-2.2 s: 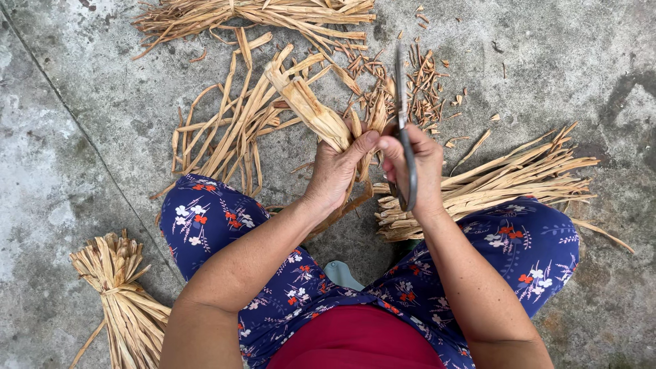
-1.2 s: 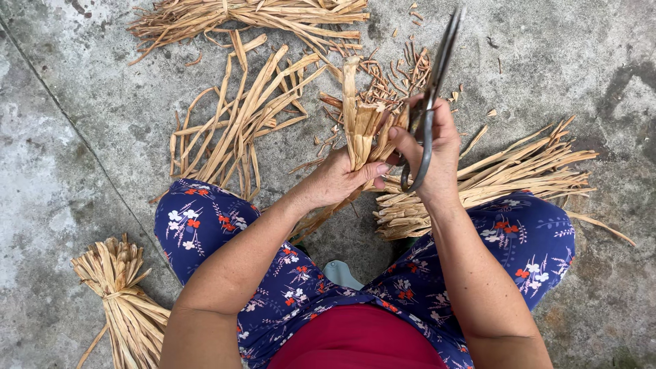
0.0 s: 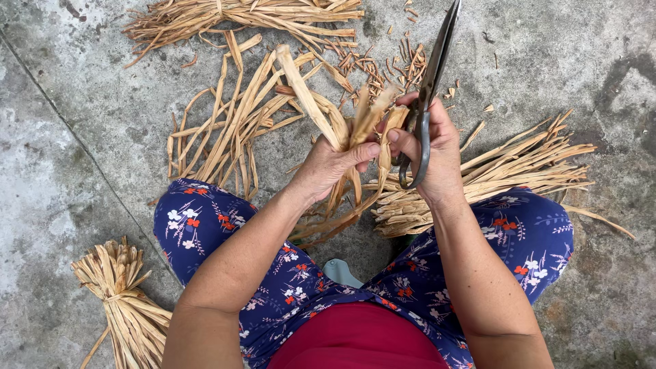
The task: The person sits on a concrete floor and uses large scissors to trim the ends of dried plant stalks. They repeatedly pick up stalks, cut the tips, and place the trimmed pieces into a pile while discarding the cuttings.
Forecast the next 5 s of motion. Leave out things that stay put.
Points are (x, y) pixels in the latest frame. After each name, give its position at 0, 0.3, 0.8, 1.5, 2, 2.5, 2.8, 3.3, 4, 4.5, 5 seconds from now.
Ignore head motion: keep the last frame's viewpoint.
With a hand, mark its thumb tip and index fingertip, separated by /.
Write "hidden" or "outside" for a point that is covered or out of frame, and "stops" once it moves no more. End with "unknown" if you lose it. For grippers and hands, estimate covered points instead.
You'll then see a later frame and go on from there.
large metal scissors: (423, 105) (425, 102) (414, 114) (370, 137) (377, 133) (405, 110) (410, 111) (416, 105) (403, 116) (420, 113) (415, 112)
bunch of dried stalks: (348, 141) (345, 142) (333, 133) (329, 130) (328, 133) (348, 139) (355, 146) (365, 152) (371, 152) (344, 142) (347, 146)
left hand: (373, 147)/(376, 140) (376, 150)/(380, 137) (357, 131)/(362, 129) (349, 125)/(350, 116) (353, 130)/(354, 124) (371, 140)/(372, 134) (377, 146)/(379, 141) (382, 160)/(391, 157) (391, 166)/(395, 149) (352, 126)/(358, 131) (374, 154)/(369, 140)
right hand: (387, 131)/(401, 101) (383, 132)/(404, 97) (380, 137)/(397, 101) (345, 161)/(360, 134) (354, 151)/(361, 136) (367, 140)/(390, 106) (372, 137)/(395, 106) (380, 129)/(399, 102) (375, 139)/(394, 110) (384, 134)/(402, 113) (380, 134)/(402, 105)

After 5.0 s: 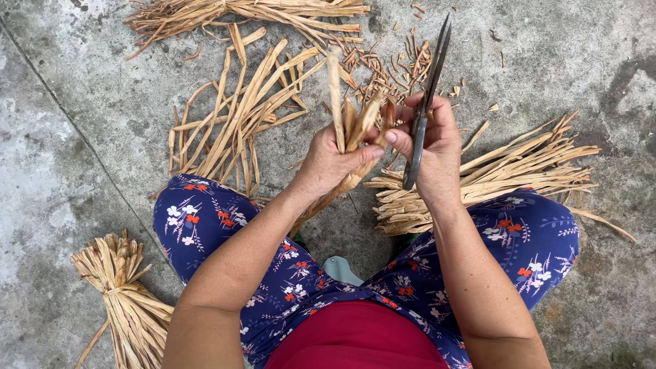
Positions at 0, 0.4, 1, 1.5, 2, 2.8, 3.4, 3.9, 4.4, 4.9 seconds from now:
large metal scissors: (422, 111) (438, 104) (376, 133) (379, 135) (388, 124) (404, 123) (422, 111) (400, 120) (377, 134) (375, 135)
bunch of dried stalks: (352, 144) (361, 146) (335, 128) (333, 128) (336, 131) (368, 135) (343, 141) (347, 141) (339, 135) (337, 136)
left hand: (379, 152)/(374, 138) (385, 151)/(387, 139) (355, 125)/(358, 119) (354, 124)/(356, 119) (359, 130)/(360, 124) (376, 147)/(358, 105) (363, 130)/(364, 123) (362, 133)/(367, 125) (353, 122)/(356, 117) (351, 123)/(354, 122)
right hand: (385, 132)/(409, 103) (398, 123)/(422, 100) (345, 162)/(376, 126) (355, 154)/(372, 135) (366, 143)/(377, 137) (369, 143)/(393, 116) (387, 140)/(398, 114) (370, 140)/(384, 119) (350, 155)/(374, 125) (352, 153)/(363, 148)

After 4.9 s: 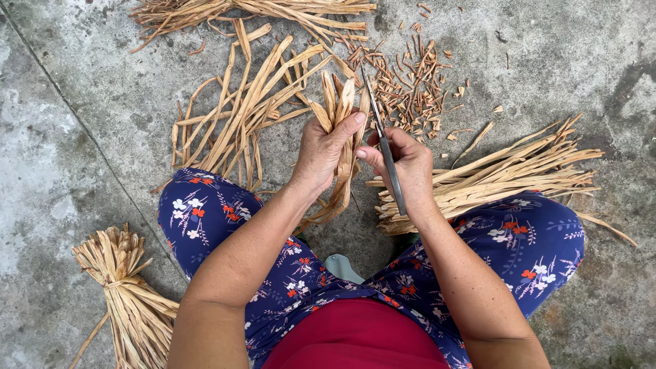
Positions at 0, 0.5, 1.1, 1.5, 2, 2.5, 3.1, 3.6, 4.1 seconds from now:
large metal scissors: (381, 133) (386, 124) (486, 99) (444, 131) (398, 164) (436, 143) (386, 130) (429, 112) (416, 126)
bunch of dried stalks: (343, 133) (345, 133) (425, 118) (359, 135) (298, 137) (210, 64) (300, 88) (305, 97) (327, 114)
left hand: (358, 120)/(361, 119) (359, 115)/(363, 105) (404, 155)/(401, 180) (286, 37)/(301, 51) outside (228, 24)/(248, 32) (333, 98)/(341, 106) (324, 112)/(341, 112) (336, 133)/(341, 130)
right hand: (358, 150)/(369, 146) (349, 164)/(369, 127) (432, 105)/(456, 84) (399, 153)/(412, 131) (370, 184)/(376, 173) (413, 141)/(433, 117) (369, 159)/(383, 117) (404, 148)/(415, 106) (398, 154)/(400, 125)

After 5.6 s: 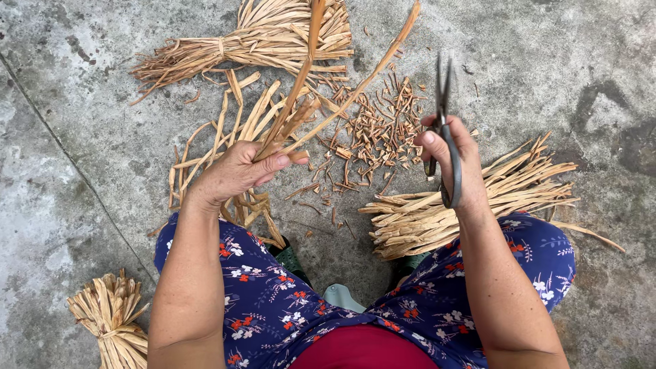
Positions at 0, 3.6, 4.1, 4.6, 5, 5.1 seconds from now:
large metal scissors: (442, 125) hidden (570, 180) (407, 137) (420, 129) (418, 133)
bunch of thick dried stalks: hidden (237, 144) (232, 139) (276, 115) (372, 157) (377, 157)
left hand: (289, 161)/(302, 161) (240, 140)/(216, 126) (240, 138)/(231, 133) (283, 122)/(268, 107) (354, 213)/(345, 191) (363, 220)/(355, 182)
right hand: (420, 132)/(423, 123) (598, 200)/(590, 200) (592, 173)/(580, 172) (413, 142)/(397, 132) (394, 123)/(382, 125) (386, 133)/(387, 128)

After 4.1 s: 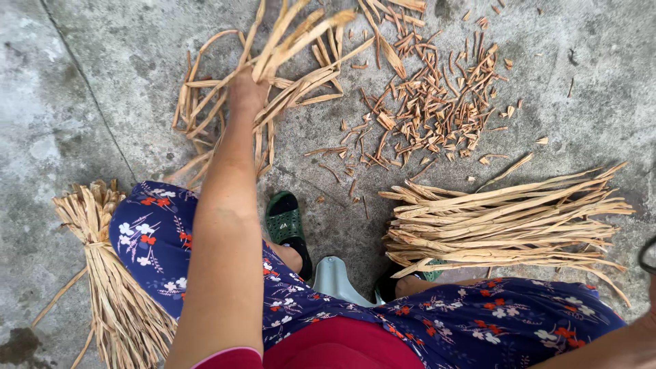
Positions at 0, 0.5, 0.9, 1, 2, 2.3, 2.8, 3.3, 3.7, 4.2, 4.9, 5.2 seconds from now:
large metal scissors: (648, 256) (506, 175) (525, 167) (521, 173) (612, 183) (604, 187) (558, 186) (568, 190) (530, 189) (476, 193) (473, 195) (481, 192)
bunch of thick dried stalks: (261, 70) (334, 76) (439, 171) (446, 175) (397, 175) (406, 190) (419, 200) (414, 193) (402, 175) (382, 166) (389, 175) (378, 163)
left hand: (272, 72)/(261, 61) (340, 88)/(325, 61) (387, 218)/(385, 190) (396, 235)/(401, 185) (432, 185)/(438, 167) (436, 200)/(450, 181) (449, 217)/(449, 202) (451, 213)/(456, 196) (434, 183)/(437, 161) (427, 171)/(420, 152) (437, 182)/(420, 156) (421, 165)/(410, 146)
right hand: outside (518, 195)/(489, 156) (497, 151)/(473, 140) (482, 162)/(478, 146) (569, 179)/(586, 158) (535, 198)/(571, 165) (484, 200)/(550, 170) (494, 194)/(552, 167) (494, 213)/(522, 154) (432, 227)/(465, 167) (440, 218)/(450, 180) (447, 217)/(456, 178)

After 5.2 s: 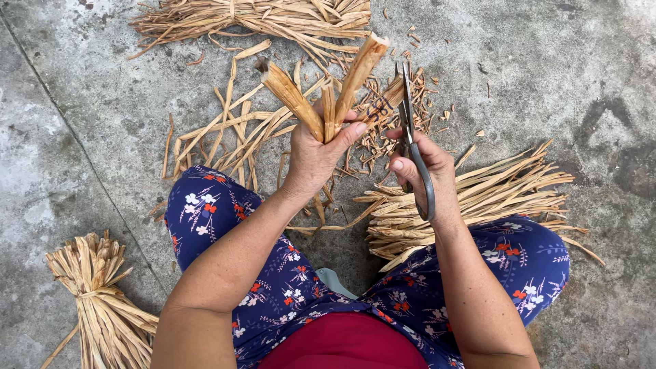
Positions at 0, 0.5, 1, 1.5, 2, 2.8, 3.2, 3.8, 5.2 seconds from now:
large metal scissors: (409, 138) (407, 136) (405, 138) (403, 140) (392, 148) (392, 147) (394, 148) (425, 131) (414, 155)
bunch of thick dried stalks: (330, 133) (326, 132) (335, 138) (335, 138) (346, 140) (346, 143) (347, 143) (347, 134) (332, 129)
left hand: (361, 128)/(351, 116) (356, 126)/(347, 118) (368, 136)/(353, 121) (363, 131)/(357, 119) (366, 135)/(367, 128) (369, 138)/(370, 131) (371, 141)/(372, 136) (373, 129)/(371, 127) (364, 130)/(356, 120)
right hand: (389, 161)/(391, 135) (388, 159)/(388, 135) (387, 158)/(387, 135) (381, 160)/(388, 131) (363, 170)/(388, 127) (369, 163)/(376, 142) (373, 159)/(379, 143) (383, 148)/(404, 126) (390, 170)/(403, 143)

